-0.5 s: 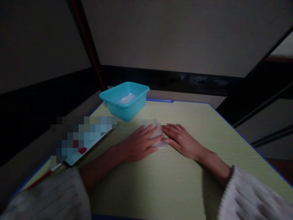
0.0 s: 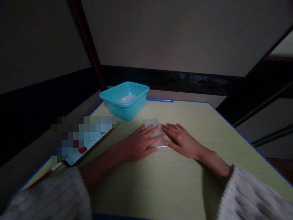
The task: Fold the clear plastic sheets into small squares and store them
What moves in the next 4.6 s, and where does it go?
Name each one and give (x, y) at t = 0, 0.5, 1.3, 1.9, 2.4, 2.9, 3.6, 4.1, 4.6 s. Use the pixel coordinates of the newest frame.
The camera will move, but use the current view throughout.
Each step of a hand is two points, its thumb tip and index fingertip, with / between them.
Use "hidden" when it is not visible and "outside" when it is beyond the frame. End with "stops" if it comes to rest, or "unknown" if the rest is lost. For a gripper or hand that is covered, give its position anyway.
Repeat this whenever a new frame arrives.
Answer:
clear plastic sheet: (155, 133) (155, 133) (156, 134) (155, 134) (155, 133) (155, 133) (155, 134) (158, 133) (165, 143)
right hand: (163, 143)/(160, 129) (163, 144)/(161, 127) (163, 147)/(159, 129) (166, 151)/(163, 148) (165, 146)/(166, 150) (167, 145)/(167, 148) (166, 145)/(169, 150) (167, 143)/(168, 137) (173, 140)/(172, 138)

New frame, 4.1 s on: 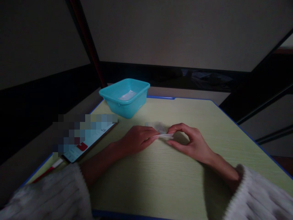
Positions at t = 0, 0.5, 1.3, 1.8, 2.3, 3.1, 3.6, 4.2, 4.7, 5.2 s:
clear plastic sheet: (159, 131) (166, 141) (161, 144) (165, 135) (165, 134) (166, 138) (167, 141) (163, 138) (165, 137) (166, 134)
left hand: (157, 137)/(161, 137) (161, 137)/(153, 148) (154, 120)/(150, 133) (162, 134)/(158, 137) (159, 132)/(155, 137) (157, 132)/(158, 133) (155, 130)/(159, 131) (161, 134)/(157, 135) (160, 132)/(157, 120) (160, 138)/(165, 129)
right hand: (168, 140)/(169, 134) (175, 137)/(174, 136) (161, 142)/(158, 142) (166, 134)/(163, 133) (168, 134)/(169, 133) (169, 134)/(168, 134) (171, 134)/(168, 135) (173, 129)/(167, 125) (169, 131)/(174, 124) (171, 129)/(176, 124)

